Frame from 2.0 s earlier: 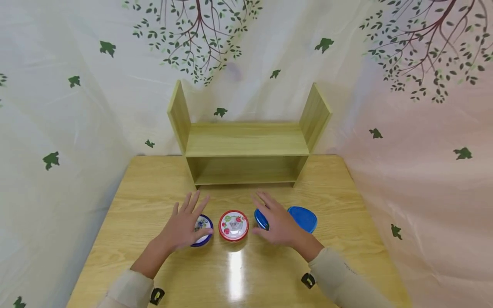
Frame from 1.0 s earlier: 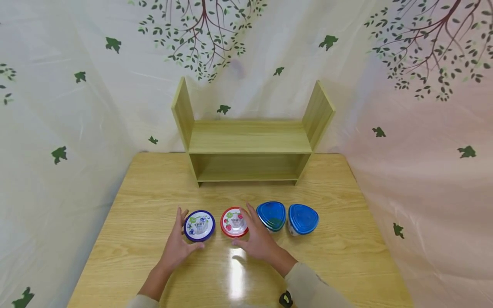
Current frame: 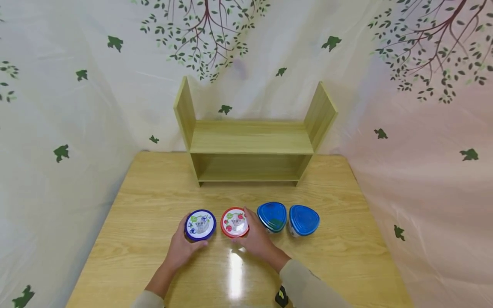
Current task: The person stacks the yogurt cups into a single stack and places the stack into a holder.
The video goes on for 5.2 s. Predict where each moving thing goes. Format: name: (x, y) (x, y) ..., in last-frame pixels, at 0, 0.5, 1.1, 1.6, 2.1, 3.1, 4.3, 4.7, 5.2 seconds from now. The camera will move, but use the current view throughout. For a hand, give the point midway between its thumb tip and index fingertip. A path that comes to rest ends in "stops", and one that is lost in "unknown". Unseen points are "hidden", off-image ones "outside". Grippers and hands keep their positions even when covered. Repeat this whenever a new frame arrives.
yogurt cup with round red rim: (235, 223) (235, 224) (231, 220) (228, 210) (208, 209) (196, 214) (198, 217) stops
right hand: (238, 222) (239, 222) (234, 218) (231, 208) (213, 206) (201, 211) (245, 202) (269, 204) (273, 213)

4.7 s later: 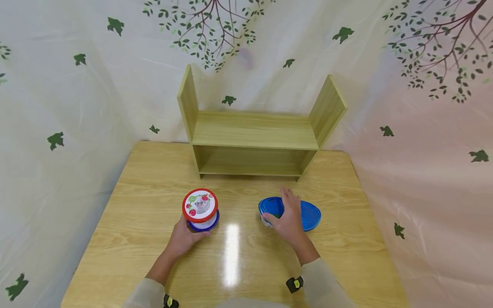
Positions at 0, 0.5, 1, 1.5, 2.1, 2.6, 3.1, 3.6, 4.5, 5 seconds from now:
yogurt cup with round red rim: (201, 210) (201, 209) (202, 209) (202, 209) hidden hidden (202, 209) (202, 210) (199, 221) (202, 219)
yogurt cup with triangular blue lid and green spoon: (272, 211) (272, 211) (272, 211) (273, 202) (269, 197) (260, 192) (245, 189) (218, 183) (196, 195) (198, 197)
right hand: (272, 199) (276, 208) (274, 209) (275, 199) (271, 191) (261, 185) (245, 182) (219, 177) (196, 190) (209, 188)

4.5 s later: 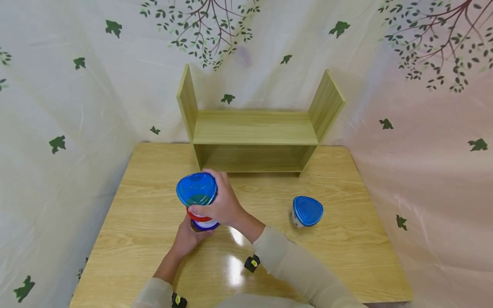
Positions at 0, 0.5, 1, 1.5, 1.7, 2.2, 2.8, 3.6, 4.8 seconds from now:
yogurt cup with triangular blue lid: (307, 211) (307, 211) (307, 211) (307, 211) (307, 211) (307, 211) (313, 211) (312, 210) (299, 191)
right hand: (197, 188) (210, 185) (252, 190) (284, 191) (297, 194) (313, 204) (312, 206) (311, 205) (297, 185)

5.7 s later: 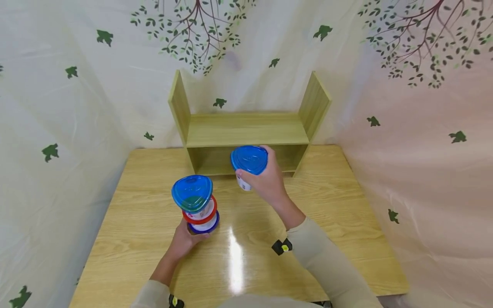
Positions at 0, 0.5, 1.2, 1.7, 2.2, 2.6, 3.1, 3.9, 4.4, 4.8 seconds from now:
yogurt cup with round dark blue rim: (203, 229) (204, 229) (202, 230) (203, 230) (203, 231) (204, 230) (204, 230) (203, 229) (206, 229) (213, 223)
yogurt cup with round red rim: (201, 221) (201, 221) (201, 221) (200, 221) (200, 222) (201, 222) (202, 220) (201, 221) (204, 221) (211, 213)
yogurt cup with triangular blue lid and green spoon: (193, 197) (193, 196) (194, 203) (193, 204) (193, 205) (194, 203) (195, 202) (195, 203) (198, 203) (205, 194)
yogurt cup with triangular blue lid: (249, 164) (208, 158) (181, 169) (180, 171) (179, 173) (184, 172) (185, 172) (185, 172) (188, 172) (195, 162)
left hand: (205, 219) (205, 220) (204, 219) (204, 220) (204, 219) (204, 219) (205, 219) (205, 219) (208, 219) (215, 213)
right hand: (250, 157) (210, 150) (182, 161) (182, 162) (184, 159) (209, 149) (270, 141) (304, 136) stops

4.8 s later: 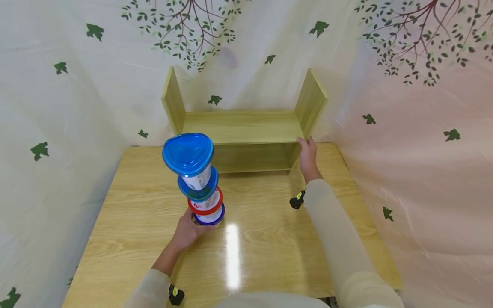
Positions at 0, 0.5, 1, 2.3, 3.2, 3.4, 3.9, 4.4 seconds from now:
yogurt cup with round dark blue rim: (209, 222) (218, 205) (226, 188) (228, 155) (230, 139) (232, 137) (237, 133) (241, 132)
yogurt cup with round red rim: (206, 211) (217, 193) (224, 174) (228, 131) (229, 112) (232, 110) (237, 108) (241, 107)
yogurt cup with triangular blue lid and green spoon: (200, 192) (214, 173) (220, 150) (226, 94) (228, 74) (230, 72) (237, 71) (241, 70)
yogurt cup with triangular blue lid: (190, 160) (208, 137) (215, 107) (228, 29) (229, 9) (231, 6) (238, 5) (243, 7)
left hand: (211, 212) (220, 197) (227, 179) (229, 140) (232, 124) (233, 122) (239, 119) (243, 118)

